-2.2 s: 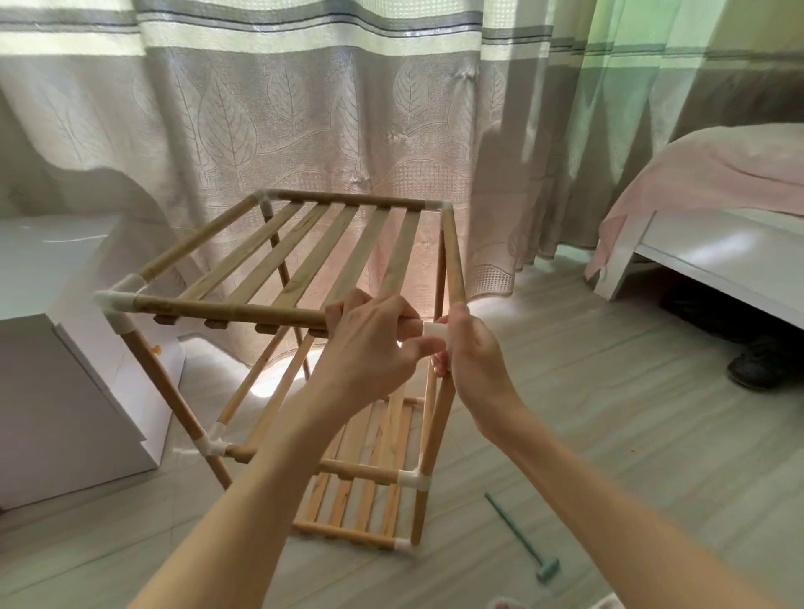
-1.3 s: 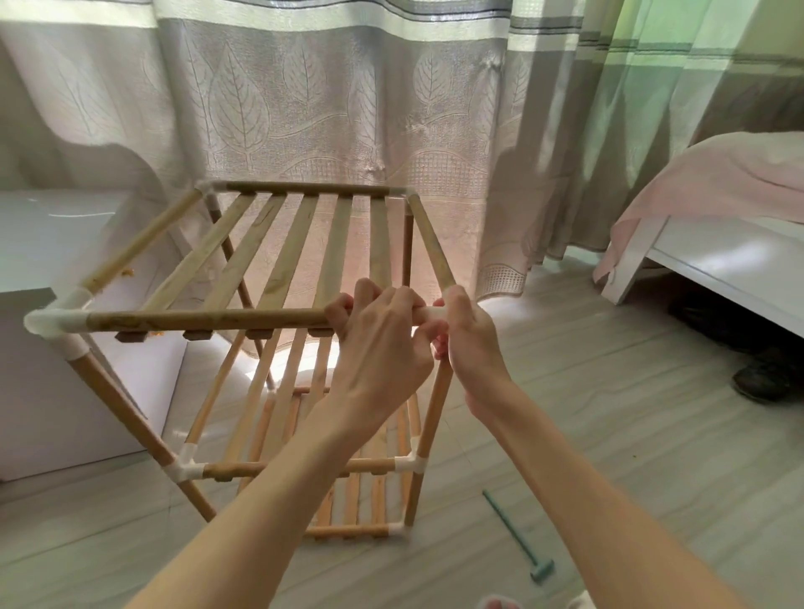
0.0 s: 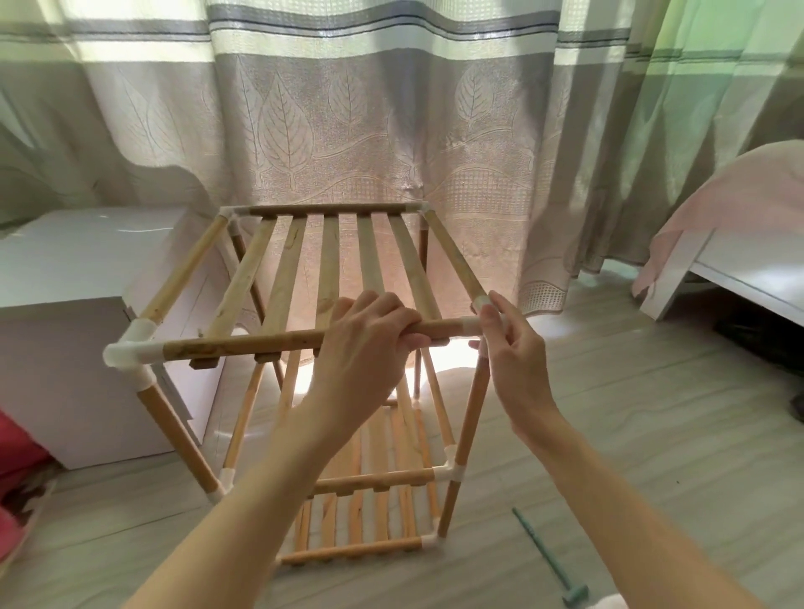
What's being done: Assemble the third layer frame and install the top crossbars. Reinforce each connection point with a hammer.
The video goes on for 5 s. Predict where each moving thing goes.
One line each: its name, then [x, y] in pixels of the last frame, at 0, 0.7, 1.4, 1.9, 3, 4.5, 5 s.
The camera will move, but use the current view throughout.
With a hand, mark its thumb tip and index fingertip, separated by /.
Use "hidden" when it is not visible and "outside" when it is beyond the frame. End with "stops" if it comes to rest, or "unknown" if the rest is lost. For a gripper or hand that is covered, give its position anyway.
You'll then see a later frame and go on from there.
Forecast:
three-tier wooden slatted rack: [333, 358] [344, 373] [337, 369] [332, 366] [353, 353] stops
small teal hammer: [549, 559] [549, 559] [549, 559] [549, 559] [549, 559] [534, 353] [457, 341]
left hand: [427, 326]/[418, 326] [165, 301]/[204, 302] [218, 326]/[222, 318] [267, 341]/[258, 325] [421, 475]/[436, 420] [478, 391]/[478, 381] [414, 307]/[421, 279]
right hand: [484, 301]/[488, 283] [525, 280]/[515, 287] [465, 312]/[498, 287] [433, 321]/[452, 302] [531, 436]/[524, 396] [511, 346]/[506, 349] [477, 361]/[464, 382]

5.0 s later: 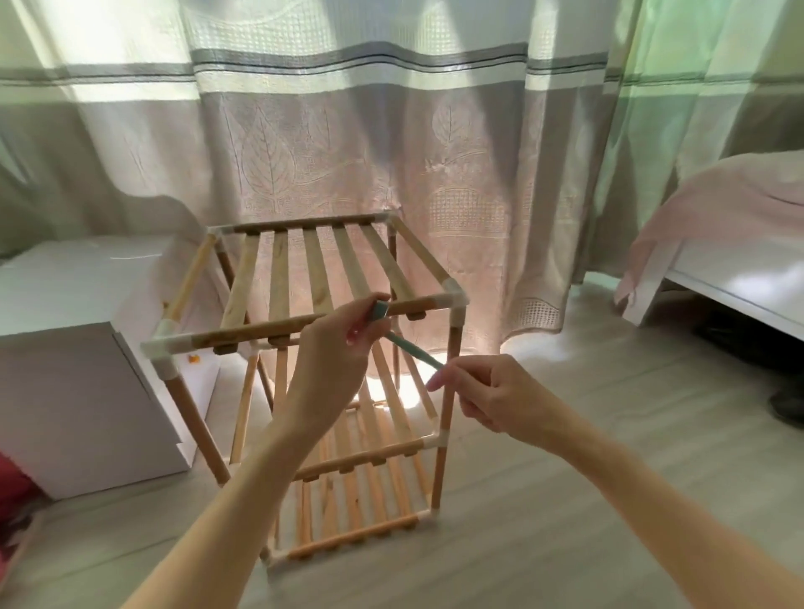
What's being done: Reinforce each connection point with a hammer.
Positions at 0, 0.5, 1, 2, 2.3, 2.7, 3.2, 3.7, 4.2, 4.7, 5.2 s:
small teal hammer: [415, 349] [460, 275] [526, 220] [460, 324] [452, 333] [502, 277] [448, 309] [360, 303] [353, 236] [375, 189] [356, 293]
left hand: [383, 322]/[389, 295] [330, 352]/[343, 307] [332, 353]/[343, 308] [346, 356]/[348, 309] [346, 353]/[350, 308] [338, 317]/[324, 327] [393, 351]/[379, 339] [290, 342]/[294, 319] [282, 347]/[264, 307] [292, 366]/[268, 306] [295, 365]/[273, 309]
right hand: [442, 369]/[431, 389] [472, 321]/[473, 333] [515, 286]/[506, 308] [475, 345]/[483, 359] [470, 358]/[477, 377] [514, 323]/[494, 340] [471, 338]/[464, 367] [389, 333]/[386, 351] [366, 296]/[365, 314] [401, 247]/[395, 271] [390, 305]/[398, 336]

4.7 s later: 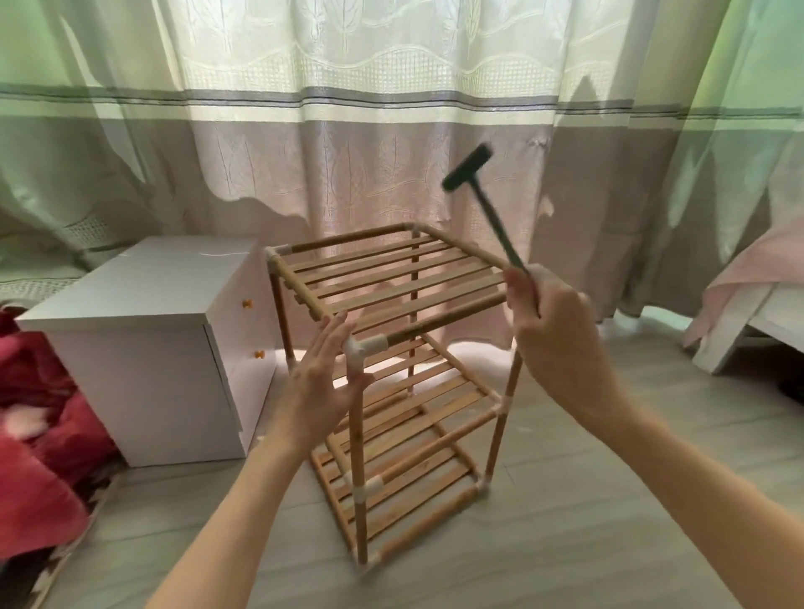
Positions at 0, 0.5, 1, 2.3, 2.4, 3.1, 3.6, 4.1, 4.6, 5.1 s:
three-tier wooden slatted rack: [400, 370] [401, 373] [399, 372] [398, 372] [400, 375] [399, 375] [399, 379] [402, 379] [382, 392] [379, 402]
small teal hammer: [492, 220] [451, 314] [443, 345] [612, 231] [524, 329] [605, 231] [550, 302] [609, 260] [478, 312] [484, 334]
left hand: [371, 374]/[356, 315] [375, 374]/[362, 320] [374, 371]/[377, 332] [368, 375]/[383, 321] [370, 378]/[385, 323] [375, 381]/[385, 321] [375, 384]/[387, 323] [393, 366]/[388, 315] [324, 323]/[324, 311] [390, 378]/[383, 369]
right hand: [505, 274]/[495, 297] [480, 328]/[485, 359] [467, 360]/[476, 389] [581, 285]/[579, 314] [540, 346]/[550, 375] [611, 278]/[610, 314] [575, 323]/[584, 353] [599, 296]/[577, 323] [496, 358]/[495, 384] [508, 362]/[505, 384]

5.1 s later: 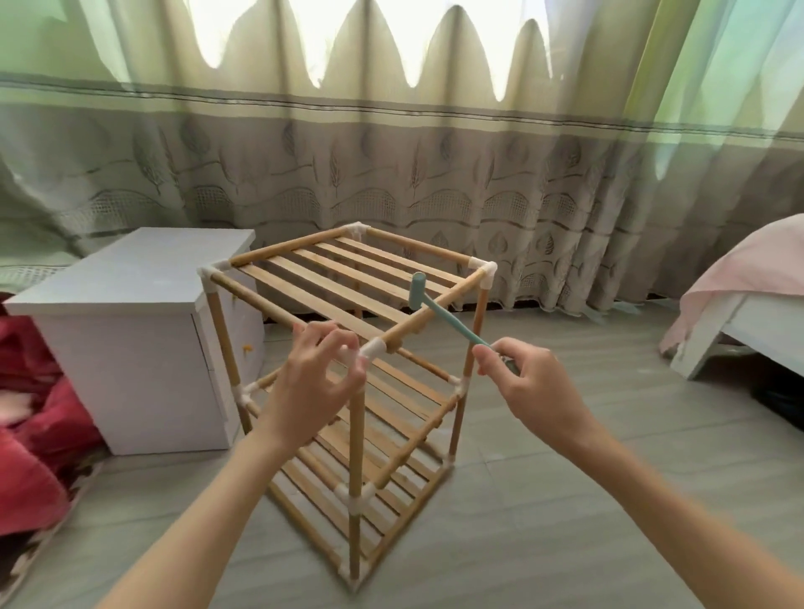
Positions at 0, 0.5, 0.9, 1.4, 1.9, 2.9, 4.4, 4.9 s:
three-tier wooden slatted rack: [354, 383] [343, 376] [342, 372] [343, 373] [345, 373] [346, 370] [390, 375] [390, 374]
small teal hammer: [452, 319] [385, 308] [406, 268] [390, 315] [383, 325] [399, 271] [597, 239] [632, 214]
left hand: [365, 360]/[359, 352] [312, 354]/[312, 344] [314, 352]/[315, 342] [314, 353]/[314, 344] [314, 352]/[315, 346] [311, 353]/[320, 342] [364, 350]/[377, 308] [365, 350]/[379, 308]
right hand: [473, 346]/[470, 366] [408, 336]/[412, 360] [433, 309]/[434, 340] [423, 329]/[432, 358] [414, 326]/[422, 357] [423, 287]/[426, 307] [567, 298]/[565, 333] [602, 278]/[590, 317]

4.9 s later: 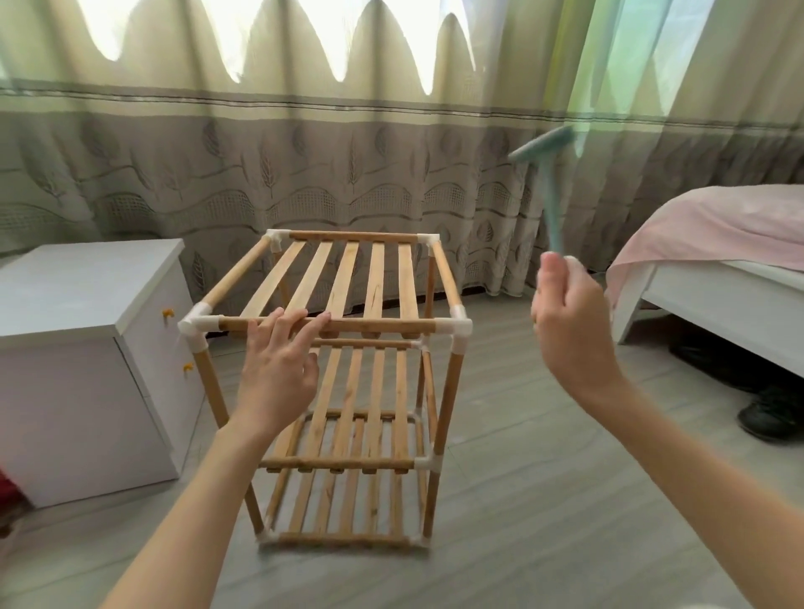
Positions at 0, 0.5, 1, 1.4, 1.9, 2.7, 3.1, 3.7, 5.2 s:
three-tier wooden slatted rack: [342, 377] [340, 380] [342, 377] [344, 372] [343, 375] [360, 363] [341, 373] [367, 415] [364, 439]
small teal hammer: [550, 201] [447, 311] [481, 300] [515, 256] [504, 315] [471, 360] [438, 290] [310, 385] [455, 399]
left hand: [313, 355]/[323, 311] [313, 356]/[322, 308] [360, 375]/[374, 314] [360, 362]/[376, 304] [352, 363]/[369, 307] [376, 314]/[377, 306] [295, 301]/[301, 295] [206, 518]/[222, 499] [213, 504]/[205, 494]
right hand: [530, 263]/[523, 301] [478, 325]/[492, 360] [511, 301]/[521, 331] [533, 277]/[536, 309] [515, 345]/[503, 371] [465, 384]/[443, 395] [441, 317]/[426, 336] [330, 404]/[329, 426] [442, 450]/[440, 475]

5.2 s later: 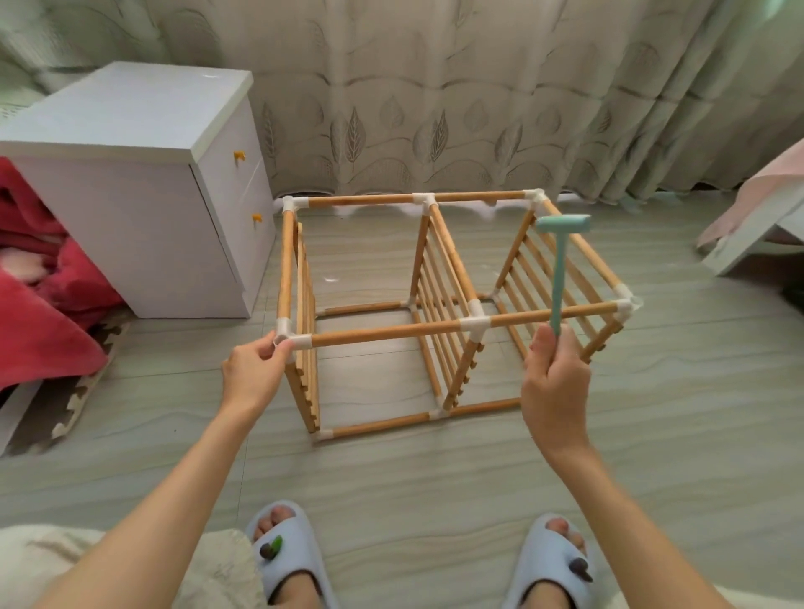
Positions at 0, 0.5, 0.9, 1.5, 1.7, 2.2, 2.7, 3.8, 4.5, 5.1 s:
small teal hammer: [558, 276] [485, 334] [455, 323] [373, 295] [356, 347] [349, 308] [317, 271] [539, 301] [544, 291] [636, 270]
left hand: [286, 334]/[279, 326] [291, 334]/[281, 328] [290, 334]/[280, 325] [284, 337]/[278, 326] [285, 339]/[279, 327] [286, 337]/[282, 328] [290, 336]/[295, 342] [384, 357]/[391, 299] [369, 373]/[388, 319] [437, 354]/[441, 305]
right hand: [530, 327]/[520, 352] [493, 366]/[488, 388] [463, 359]/[458, 387] [386, 331]/[392, 357] [368, 369]/[385, 387] [367, 337]/[379, 366] [333, 298]/[336, 321] [561, 321]/[564, 351] [552, 324]/[544, 355] [649, 308]/[632, 327]

